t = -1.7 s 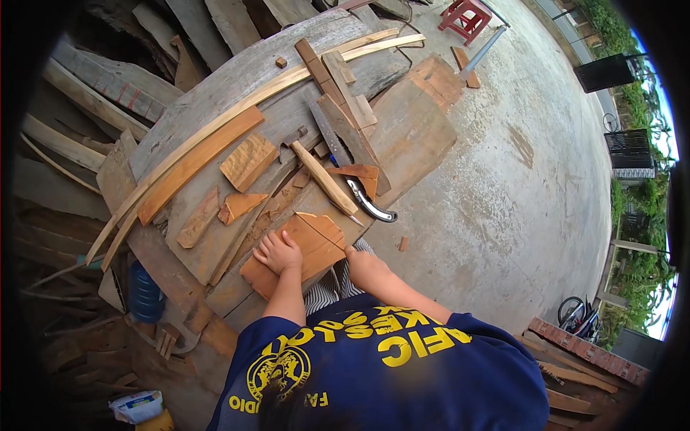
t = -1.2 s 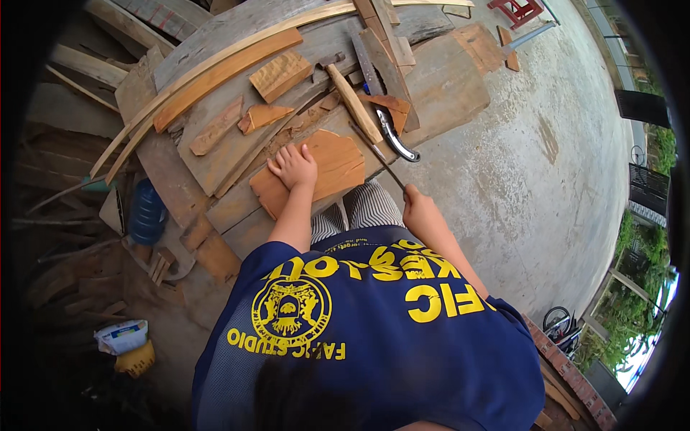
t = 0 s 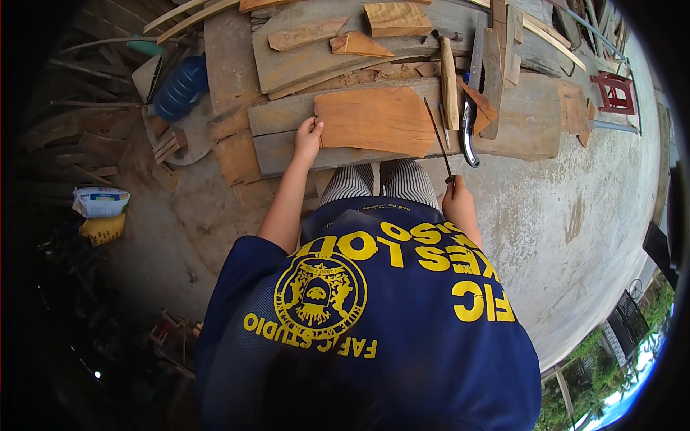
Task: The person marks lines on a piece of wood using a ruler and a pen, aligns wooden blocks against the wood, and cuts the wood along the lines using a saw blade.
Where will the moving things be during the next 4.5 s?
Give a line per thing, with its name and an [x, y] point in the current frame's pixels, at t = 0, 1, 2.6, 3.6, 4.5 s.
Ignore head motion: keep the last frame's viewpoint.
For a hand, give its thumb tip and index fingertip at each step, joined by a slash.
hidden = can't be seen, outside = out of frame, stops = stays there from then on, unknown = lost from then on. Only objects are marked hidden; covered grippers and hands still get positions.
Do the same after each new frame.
thin metal saw blade: [439, 137] [430, 145] [406, 67] [407, 67] [408, 60]
left hand: [320, 121]/[319, 118] [329, 133]/[329, 131] [331, 150]/[329, 164] [297, 149]/[305, 162] [331, 154]/[334, 162]
right hand: [450, 184]/[449, 181] [446, 192]/[444, 191] [401, 108]/[409, 107] [402, 106]/[411, 102] [403, 97]/[414, 91]

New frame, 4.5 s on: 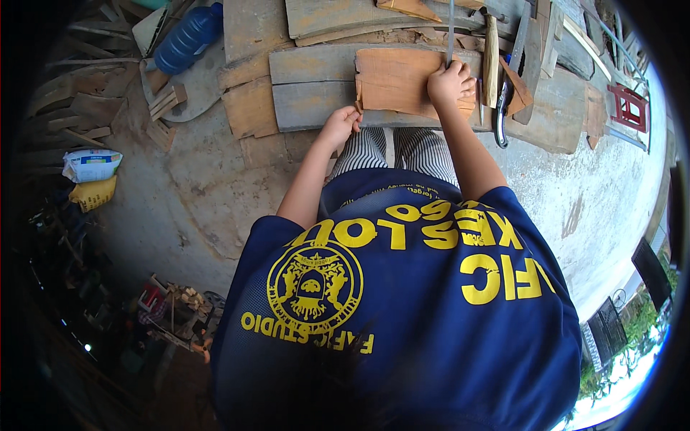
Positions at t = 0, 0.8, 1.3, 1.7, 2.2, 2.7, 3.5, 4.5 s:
thin metal saw blade: [451, 30] [436, 21] [433, 21] [433, 22] [431, 22] [447, 26] [462, 23] [466, 54]
left hand: [358, 113]/[361, 122] [355, 105]/[363, 115] [351, 106]/[357, 117] [360, 105]/[364, 117] [358, 100]/[359, 102] [330, 90]/[324, 81] unknown
right hand: [441, 65]/[452, 62] [440, 69]/[446, 60] [441, 69]/[444, 60] [439, 69]/[444, 59] [440, 68]/[444, 58] [453, 67]/[453, 64] [472, 66]/[469, 66] [487, 99]/[485, 100]

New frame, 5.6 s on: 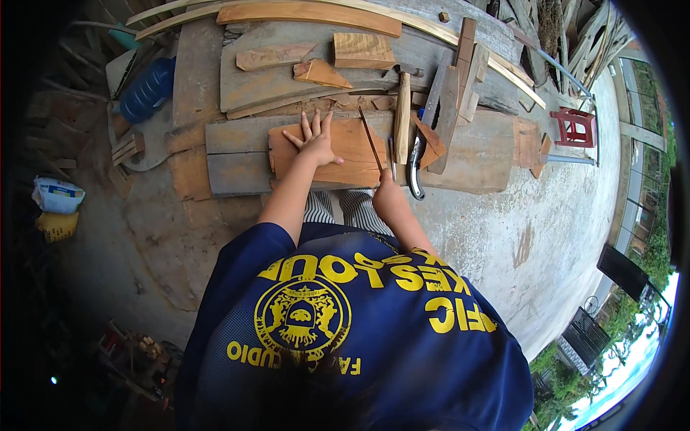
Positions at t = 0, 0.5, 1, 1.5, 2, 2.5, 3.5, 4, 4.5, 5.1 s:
thin metal saw blade: [371, 139] [369, 128] [367, 125] [369, 129] [381, 131] [372, 140] [372, 136] [373, 128] [373, 122] [403, 155]
right hand: [384, 187]/[385, 178] [381, 181]/[382, 169] [379, 175]/[381, 164] [377, 185]/[381, 175] [394, 175]/[391, 170] [378, 185]/[378, 179] [381, 182]/[381, 178] [382, 176]/[381, 171] [384, 169]/[382, 165] [408, 201]/[409, 201]

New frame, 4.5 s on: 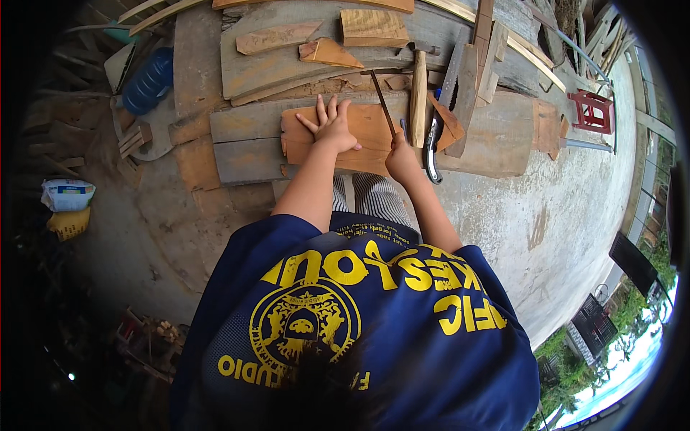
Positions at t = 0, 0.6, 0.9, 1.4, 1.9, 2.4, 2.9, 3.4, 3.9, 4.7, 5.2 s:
thin metal saw blade: [384, 103] [417, 138] [400, 132] [387, 149] [372, 103] [368, 173] [411, 112] [416, 119] [411, 126] [447, 149] [442, 154]
right hand: [397, 152]/[395, 148] [423, 186]/[423, 186] [402, 179]/[403, 171] [390, 197]/[393, 189] [374, 158]/[376, 158] [369, 175]/[360, 175] [376, 175]/[381, 186] [385, 158]/[379, 182] [406, 180]/[390, 187] [430, 195]/[422, 200] [428, 201]/[421, 210]

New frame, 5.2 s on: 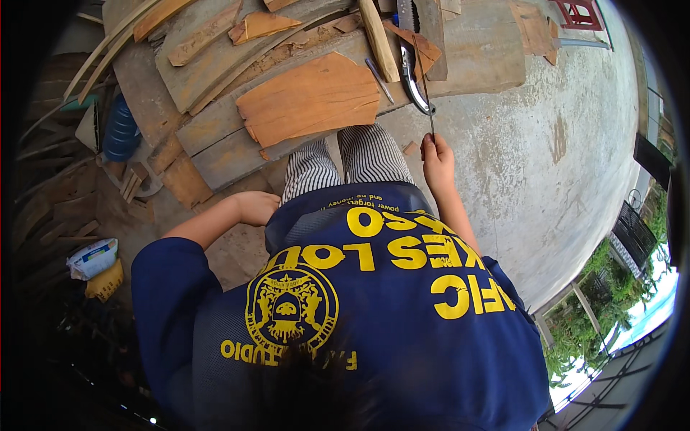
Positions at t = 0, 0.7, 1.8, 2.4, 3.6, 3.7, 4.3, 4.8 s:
thin metal saw blade: [425, 81] [419, 85] [354, 69] [349, 69] [350, 73] [339, 50] [347, 71] [357, 82]
left hand: [272, 224]/[277, 221] [307, 152]/[298, 185] [328, 82]/[305, 63] [329, 81]/[306, 62] [327, 79]/[308, 66] [328, 77]/[309, 64] [325, 80]/[307, 67] [326, 77]/[309, 51]
right hand: [425, 136]/[422, 148] [423, 136]/[424, 151] [379, 121]/[379, 113] [376, 120]/[377, 111] [378, 123]/[378, 115] [361, 100]/[362, 92] [377, 117]/[375, 110] [385, 128]/[384, 123]

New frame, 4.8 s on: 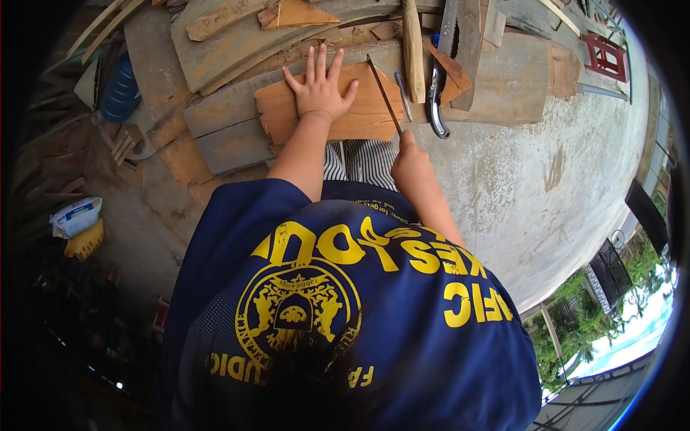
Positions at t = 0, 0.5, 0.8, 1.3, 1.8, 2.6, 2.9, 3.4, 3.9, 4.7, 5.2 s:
thin metal saw blade: [385, 95] [388, 96] [376, 68] [355, 85] [362, 95] [363, 98] [364, 92] [382, 97] [388, 90] [379, 74] [372, 65]
right hand: [402, 148]/[402, 142] [406, 145]/[405, 139] [396, 124]/[396, 116] [392, 136]/[395, 136] [397, 144]/[398, 141] [396, 146]/[398, 144] [395, 144]/[397, 140] [403, 147]/[405, 148] [407, 140]/[407, 140] [395, 132]/[395, 132] [391, 127]/[393, 118]

